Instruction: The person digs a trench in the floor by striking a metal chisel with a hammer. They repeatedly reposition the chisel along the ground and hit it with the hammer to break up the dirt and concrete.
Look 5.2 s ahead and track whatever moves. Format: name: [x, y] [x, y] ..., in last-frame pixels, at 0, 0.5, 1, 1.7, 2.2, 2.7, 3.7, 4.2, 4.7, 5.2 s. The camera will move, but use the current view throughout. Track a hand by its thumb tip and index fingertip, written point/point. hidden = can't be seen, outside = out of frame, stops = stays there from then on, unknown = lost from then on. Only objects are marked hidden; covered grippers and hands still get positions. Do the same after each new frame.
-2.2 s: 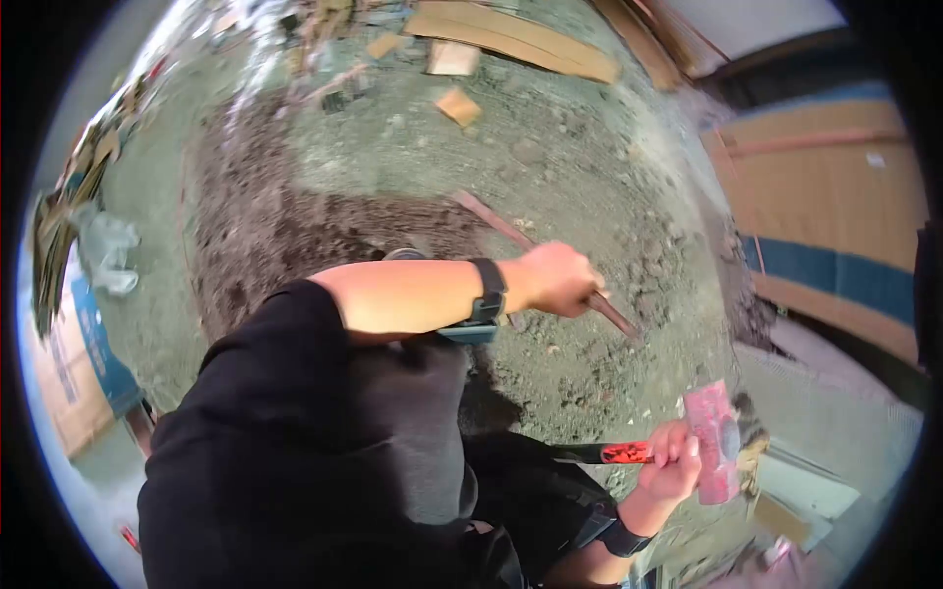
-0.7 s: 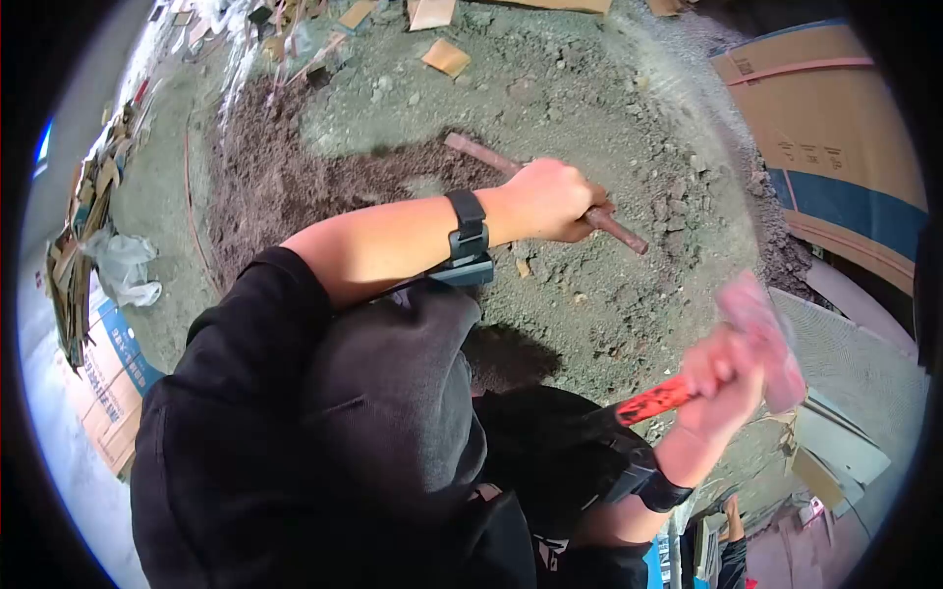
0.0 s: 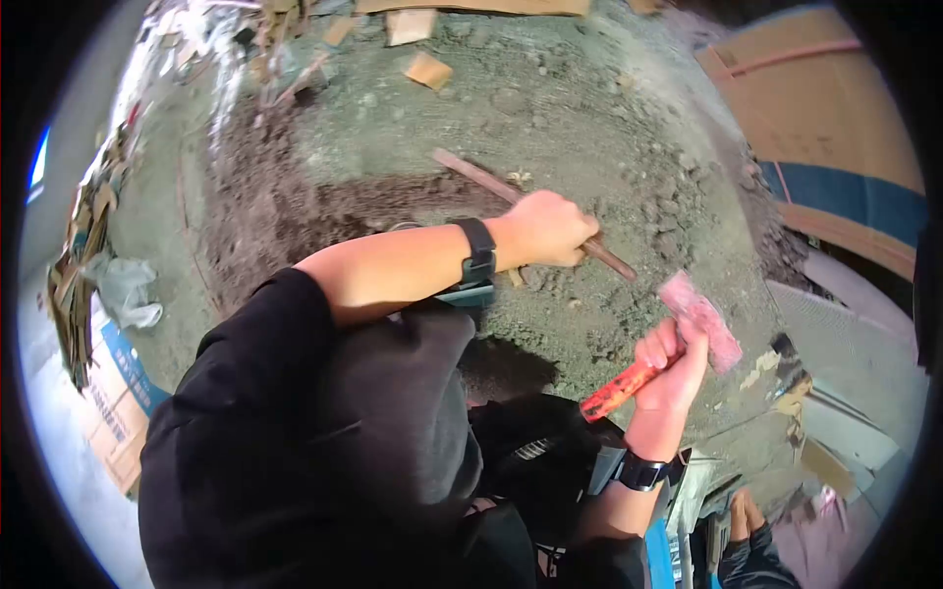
rusty metal chisel: [530, 208] [534, 209] [524, 197] [516, 191] [501, 201] [499, 178] [487, 174] [487, 167] [482, 164] [482, 162]
red-headed hammer with orange and black handle: [628, 383] [659, 389] [646, 373] [633, 369] [607, 365] [692, 368] [669, 360] [652, 335] [582, 313] [576, 320]
left hand: [572, 251]/[578, 238] [572, 254]/[575, 243] [564, 233]/[571, 221] [553, 227]/[556, 217] [530, 236]/[532, 223] [534, 208]/[539, 199] [530, 205]/[528, 192] [533, 195]/[533, 183] [526, 189]/[527, 177] [528, 188]/[524, 179]
right hand: [696, 313]/[679, 336] [727, 326]/[708, 337] [719, 306]/[696, 304] [687, 301]/[673, 303] [634, 288]/[625, 291] [774, 320]/[747, 314] [730, 291]/[711, 287] [731, 281]/[717, 277] [608, 235]/[593, 243] [618, 237]/[605, 257]

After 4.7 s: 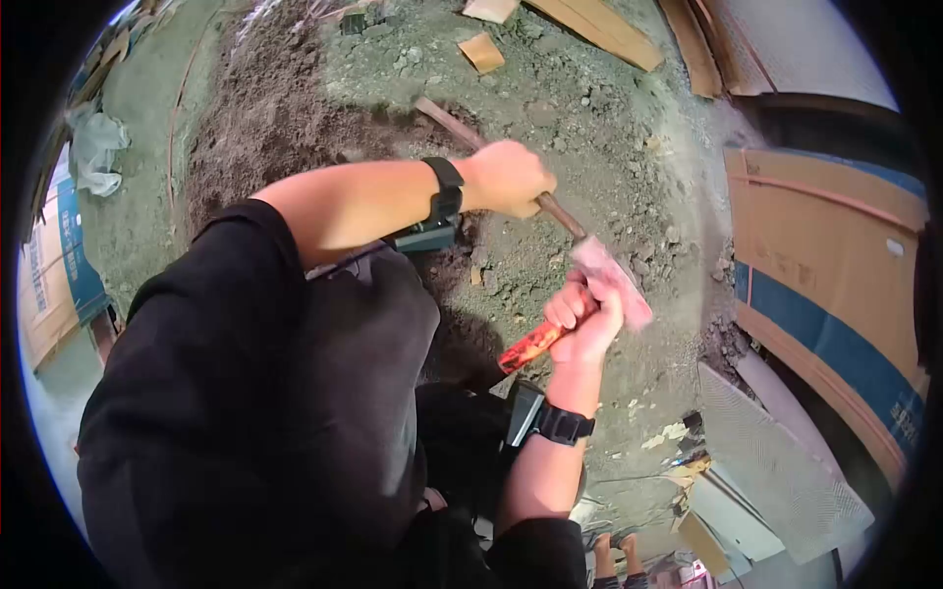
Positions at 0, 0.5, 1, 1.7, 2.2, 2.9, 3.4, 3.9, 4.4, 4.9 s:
rusty metal chisel: [501, 163] [501, 161] [500, 171] [494, 157] [505, 153] [502, 152] [499, 148] [487, 137] stops
red-headed hammer with orange and black handle: [545, 336] [537, 340] [549, 352] [603, 364] [568, 332] [549, 309] [572, 321] [562, 299] [542, 312] [556, 304]
left hand: [531, 204]/[536, 193] [532, 203]/[532, 193] [522, 212]/[521, 199] [524, 202]/[525, 189] [531, 187]/[536, 178] [530, 184]/[531, 173] [529, 178]/[529, 165] [519, 173]/[517, 161] [504, 167]/[511, 158] [503, 162]/[504, 153]
right hand: [595, 276]/[578, 278] [603, 281]/[583, 294] [628, 284]/[596, 288] [701, 332]/[670, 327] [674, 320]/[663, 317] [608, 257]/[596, 261] [626, 254]/[612, 261] [649, 255]/[636, 257] [579, 248]/[569, 255] [636, 250]/[617, 252]

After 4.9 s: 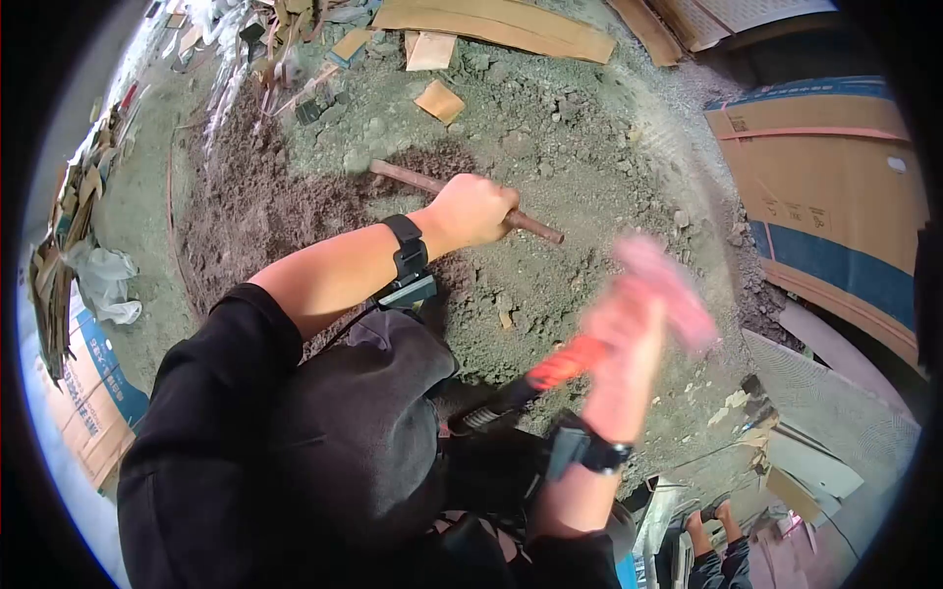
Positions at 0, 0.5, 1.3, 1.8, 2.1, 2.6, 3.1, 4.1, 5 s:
rusty metal chisel: [466, 199] [464, 205] hidden hidden hidden [527, 239] [522, 240] [518, 241] [506, 265]
red-headed hammer with orange and black handle: [578, 355] [691, 453] hidden hidden [658, 431] [668, 425] [655, 417] [631, 404] [627, 397]
right hand: [641, 281]/[624, 288] [754, 411]/[743, 409] unknown

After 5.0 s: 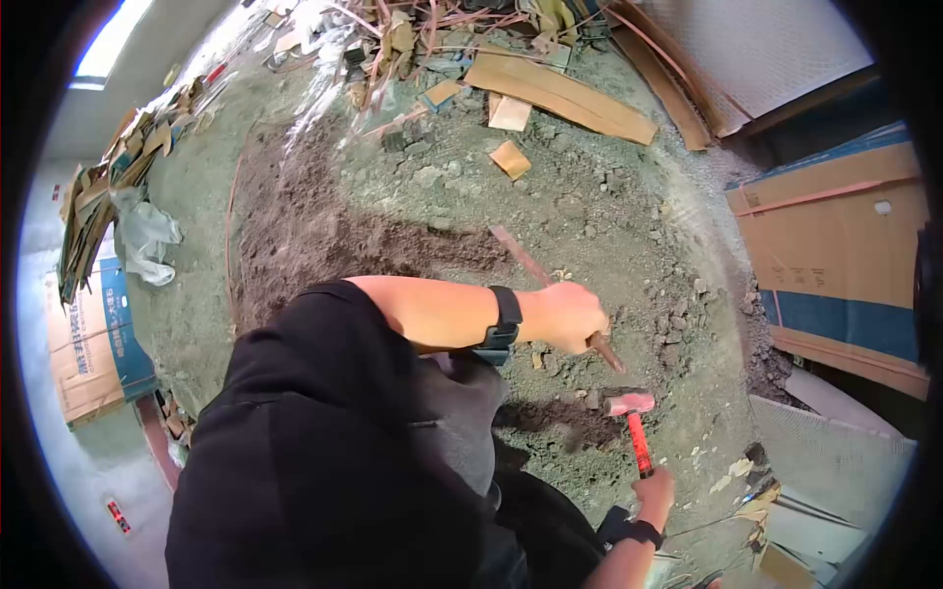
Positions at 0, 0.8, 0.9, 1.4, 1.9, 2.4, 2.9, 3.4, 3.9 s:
rusty metal chisel: [557, 293] [502, 238] [510, 238] [502, 227] [500, 216] [493, 209] [519, 207] [515, 206] [513, 258]
red-headed hammer with orange and black handle: [639, 445] [636, 443] [635, 437] [583, 346] [590, 331] [580, 319] [606, 323] [666, 333] [644, 390]
left hand: [577, 343]/[581, 337] [535, 264]/[533, 258] [542, 265]/[545, 257] [542, 251]/[540, 246] [548, 235]/[546, 227] [551, 227]/[546, 219] [545, 218]/[540, 215] [543, 217]/[534, 212] [546, 298]/[544, 288]
right hand: [635, 488]/[648, 478] [623, 469]/[631, 472] [619, 463]/[626, 469] [559, 370]/[571, 377] [564, 352]/[573, 360] [559, 346]/[566, 351] [568, 352]/[571, 353] [593, 347]/[595, 347] [618, 407]/[625, 413]

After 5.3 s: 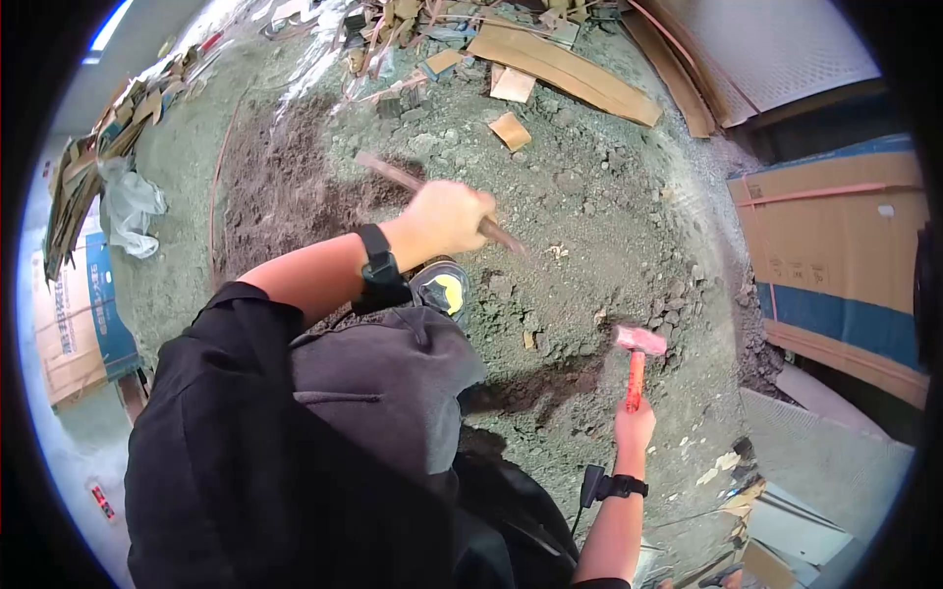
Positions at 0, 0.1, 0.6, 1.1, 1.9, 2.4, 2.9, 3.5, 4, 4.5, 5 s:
rusty metal chisel: [439, 199] [409, 180] [271, 263] [270, 305] [289, 297] [297, 289] [406, 269] [491, 200] [343, 87] [287, 110] [288, 127]
red-headed hammer with orange and black handle: [635, 384] [624, 357] [427, 168] [552, 254] [550, 263] [473, 179] [611, 315] [617, 321] [614, 303] [613, 294] [599, 160]
left hand: [474, 224]/[478, 215] [445, 197]/[447, 186] [285, 229]/[269, 257] [283, 281]/[274, 304] [313, 279]/[299, 295] [309, 272]/[290, 290] [446, 322]/[443, 304] [531, 248]/[526, 237] [378, 74]/[367, 96] [307, 81]/[301, 112] [323, 86]/[312, 118]
right hand: [621, 399]/[630, 403] [611, 378]/[621, 377] [436, 191]/[463, 193] [560, 281]/[583, 299] [551, 288]/[580, 290] [486, 200]/[523, 201] [612, 346]/[624, 343] [605, 332]/[618, 338] [606, 308]/[610, 312] [598, 288]/[613, 305] [564, 160]/[580, 159]

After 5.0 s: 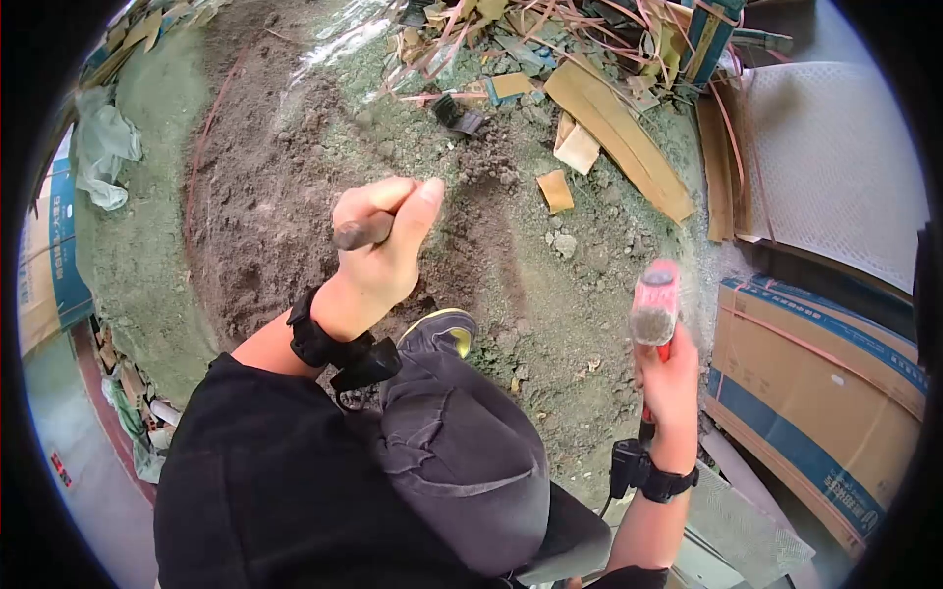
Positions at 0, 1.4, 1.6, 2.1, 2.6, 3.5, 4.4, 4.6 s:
rusty metal chisel: [377, 228] [468, 205] [463, 203] [477, 197] [492, 250] [517, 346] [562, 333] [570, 323]
red-headed hammer with orange and black handle: [660, 342] [724, 302] [569, 263] [726, 255] [549, 255] [611, 408] [641, 486] [641, 480]
left hand: [438, 184]/[411, 223] [502, 188]/[479, 210] [509, 204]/[485, 203] [506, 187]/[496, 188] [517, 197]/[505, 188] [554, 359]/[520, 359] [579, 368]/[580, 361] [590, 359]/[584, 350]
right hand: [635, 332]/[643, 324] [620, 256]/[677, 201] [547, 270]/[592, 246] [569, 223]/[646, 203] [542, 262]/[577, 224] [603, 403]/[606, 412] [660, 461]/[656, 465] [660, 455]/[656, 459]

